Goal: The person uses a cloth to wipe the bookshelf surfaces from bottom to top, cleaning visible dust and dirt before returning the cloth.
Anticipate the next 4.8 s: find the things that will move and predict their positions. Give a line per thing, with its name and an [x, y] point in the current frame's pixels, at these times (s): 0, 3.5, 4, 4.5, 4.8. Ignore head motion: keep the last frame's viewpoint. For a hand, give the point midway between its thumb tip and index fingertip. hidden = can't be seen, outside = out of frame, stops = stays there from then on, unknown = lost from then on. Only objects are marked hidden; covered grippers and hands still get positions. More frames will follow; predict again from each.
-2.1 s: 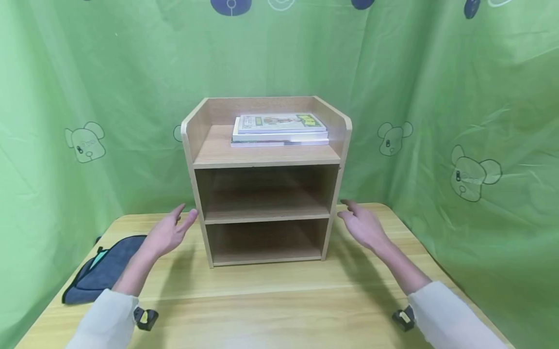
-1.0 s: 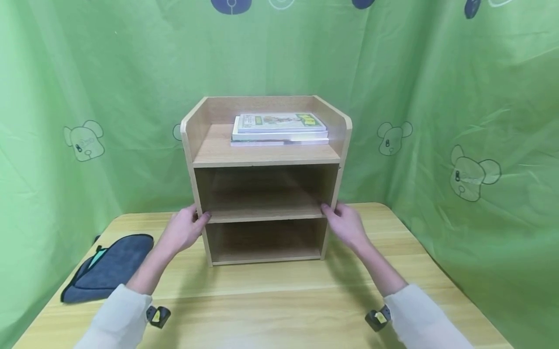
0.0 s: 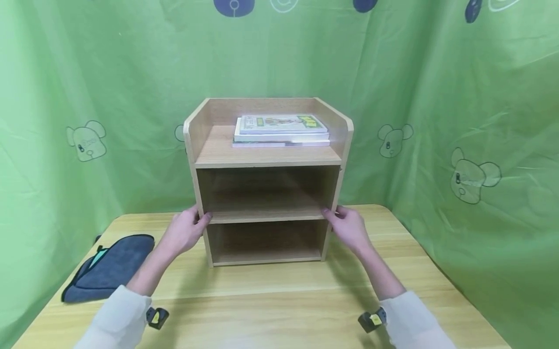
dark blue cloth: [109, 269] [109, 269] [127, 265] [143, 262] [156, 251]
left hand: [225, 212] [167, 265] unknown

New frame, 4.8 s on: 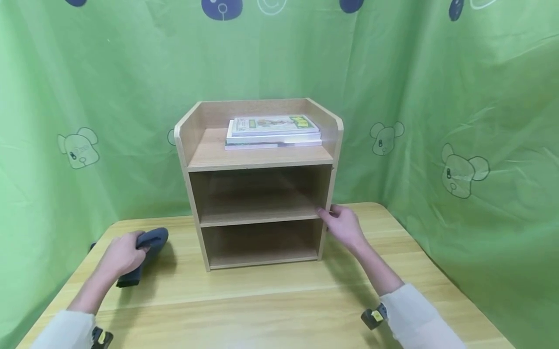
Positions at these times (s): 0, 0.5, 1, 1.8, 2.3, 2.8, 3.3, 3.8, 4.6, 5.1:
dark blue cloth: [142, 254] [159, 269] [198, 278] [249, 250] [244, 262] [243, 264] [241, 265] [242, 262] [275, 260] [298, 259]
left hand: [163, 243] [183, 253] [223, 264] [255, 247] [252, 265] [263, 271] [251, 263] [253, 259] [297, 263] [322, 261]

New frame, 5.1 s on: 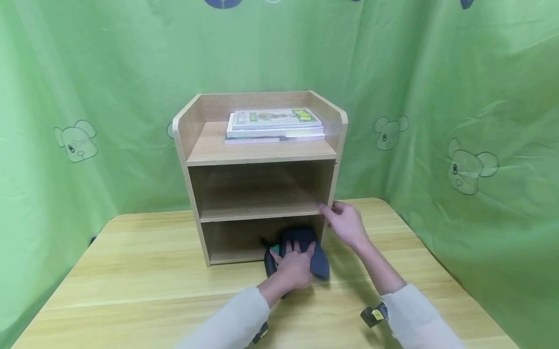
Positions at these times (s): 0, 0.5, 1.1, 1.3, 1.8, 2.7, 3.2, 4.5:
dark blue cloth: [300, 256] [299, 256] [294, 257] [284, 259] [252, 259] [242, 258] [276, 255] [310, 259]
left hand: [324, 258] [324, 259] [315, 263] [305, 262] [269, 259] [268, 257] [301, 258] [330, 249]

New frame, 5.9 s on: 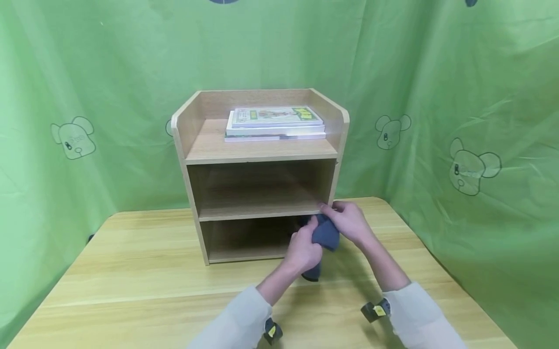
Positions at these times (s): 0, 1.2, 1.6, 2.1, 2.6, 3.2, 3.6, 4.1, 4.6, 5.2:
dark blue cloth: [319, 242] [304, 258] [304, 261] [310, 257] [320, 246] [321, 244] [309, 258] [297, 260] [277, 263] [267, 264]
left hand: [330, 230] [328, 260] [327, 263] [326, 247] [331, 232] [331, 233] [328, 249] [324, 261] [297, 266] [294, 267]

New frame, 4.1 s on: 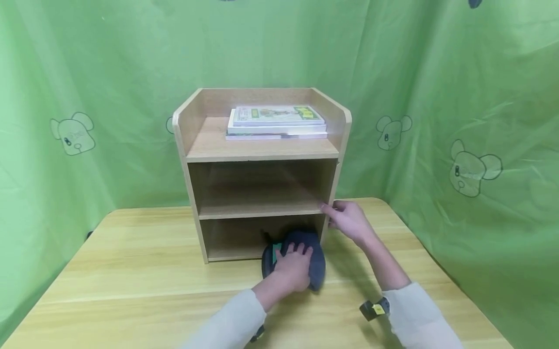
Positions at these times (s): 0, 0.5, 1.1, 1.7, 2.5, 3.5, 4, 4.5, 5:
dark blue cloth: [297, 260] [276, 262] [266, 263] stops
left hand: [323, 261] [297, 266] [293, 266] [289, 252] [216, 183] [220, 206] stops
right hand: [336, 206] [336, 206] [336, 205] [335, 208] [335, 206] [335, 206] [335, 206] [336, 225] [308, 262]

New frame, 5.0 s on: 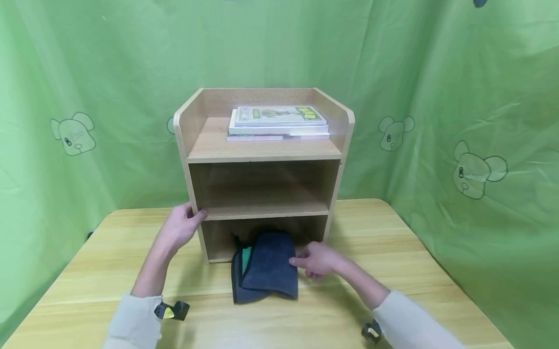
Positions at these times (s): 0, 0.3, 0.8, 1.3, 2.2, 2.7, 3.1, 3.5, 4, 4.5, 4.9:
dark blue cloth: [266, 268] [266, 268] [269, 267] [288, 256] [268, 268] [259, 266] [271, 259] [282, 261] [284, 264] [268, 265] [248, 267]
right hand: [309, 263] [302, 266] [304, 256] [313, 225] [282, 266] [272, 259] [289, 249] [280, 262] [276, 259] [261, 263] [240, 266]

